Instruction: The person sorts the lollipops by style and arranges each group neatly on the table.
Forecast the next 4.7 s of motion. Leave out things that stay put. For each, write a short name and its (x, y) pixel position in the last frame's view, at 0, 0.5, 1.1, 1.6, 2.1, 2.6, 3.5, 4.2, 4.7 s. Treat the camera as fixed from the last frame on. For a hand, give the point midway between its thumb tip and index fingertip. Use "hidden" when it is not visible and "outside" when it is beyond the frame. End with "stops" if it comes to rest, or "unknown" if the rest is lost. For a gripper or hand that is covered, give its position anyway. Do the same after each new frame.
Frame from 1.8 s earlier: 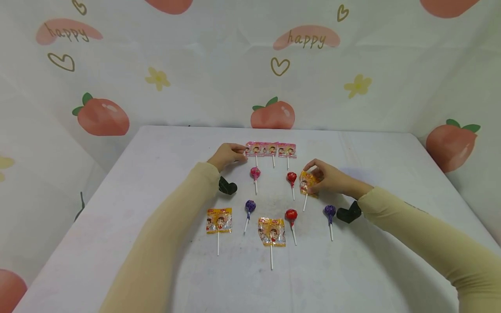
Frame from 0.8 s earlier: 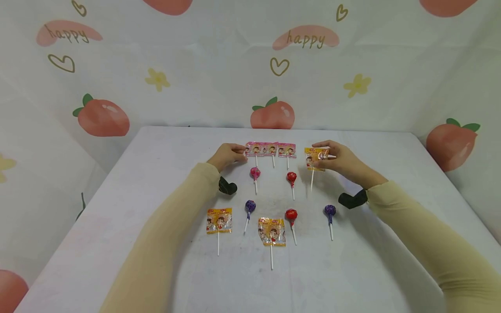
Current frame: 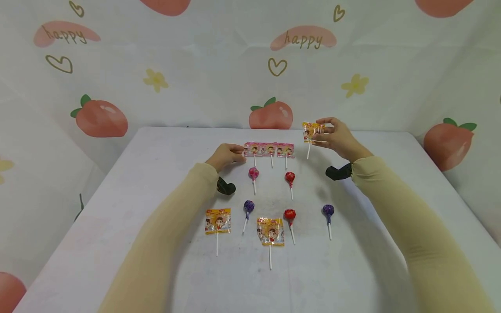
flat lollipop in orange wrapper: (312, 133) (309, 141) (302, 151) stops
right hand: (314, 129) (311, 136) (305, 146) (305, 148) (306, 149) (305, 149) (294, 130) (225, 198) (213, 217)

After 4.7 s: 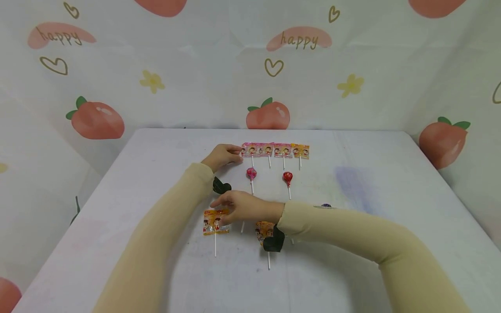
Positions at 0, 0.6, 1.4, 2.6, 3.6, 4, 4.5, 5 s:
flat lollipop in orange wrapper: (216, 223) (216, 223) (216, 226) (216, 230) (223, 223) (228, 216) (254, 189) (291, 147)
right hand: (211, 218) (209, 221) (212, 226) (210, 233) (214, 225) (220, 216) (246, 184) (287, 139)

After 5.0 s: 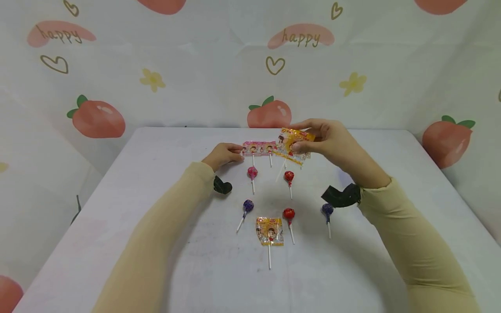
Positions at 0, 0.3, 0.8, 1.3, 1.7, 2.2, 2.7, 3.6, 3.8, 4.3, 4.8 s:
flat lollipop in orange wrapper: (293, 146) (311, 132) (321, 134) (325, 141) (322, 150) stops
right hand: (288, 138) (308, 125) (324, 128) (327, 135) (323, 143) (323, 146) (324, 148) (325, 148) (326, 145) (322, 124) (285, 166)

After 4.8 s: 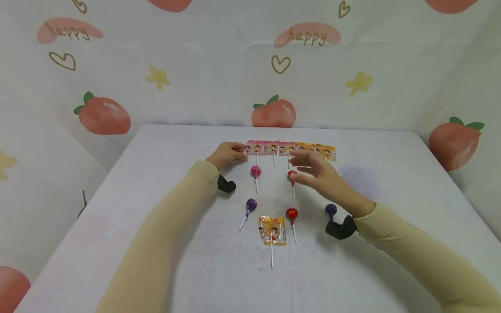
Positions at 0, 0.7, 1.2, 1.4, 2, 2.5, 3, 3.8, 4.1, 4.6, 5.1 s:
flat lollipop in orange wrapper: (272, 230) (272, 230) (272, 230) (272, 230) (272, 229) (272, 232) (274, 221) (324, 148) (341, 136) (354, 140) (348, 150)
right hand: (288, 166) (266, 224) (264, 232) (265, 233) (266, 230) (266, 230) (267, 220) (323, 141) (339, 129) (353, 131) (346, 142)

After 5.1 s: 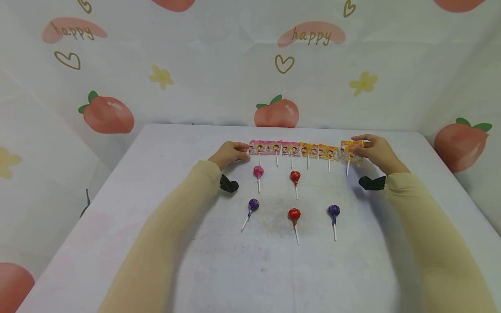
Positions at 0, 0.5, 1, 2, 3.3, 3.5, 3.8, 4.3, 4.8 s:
round purple lollipop: (252, 209) (252, 209) (252, 209) (252, 209) (252, 209) (252, 209) (252, 209) (253, 210) (242, 195)
left hand: (247, 152) (247, 152) (247, 152) (247, 152) (249, 154) (253, 174) (254, 196) (255, 209) (243, 193)
right hand: (350, 142) (349, 147) (351, 150) stops

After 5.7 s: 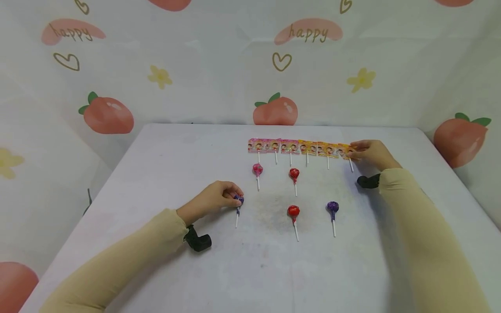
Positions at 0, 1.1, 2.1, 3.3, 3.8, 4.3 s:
round purple lollipop: (333, 211) (333, 211) (333, 211) (252, 203) (248, 207) (247, 205)
right hand: (349, 149) (328, 173) (328, 211) (248, 201) (243, 207) (243, 204)

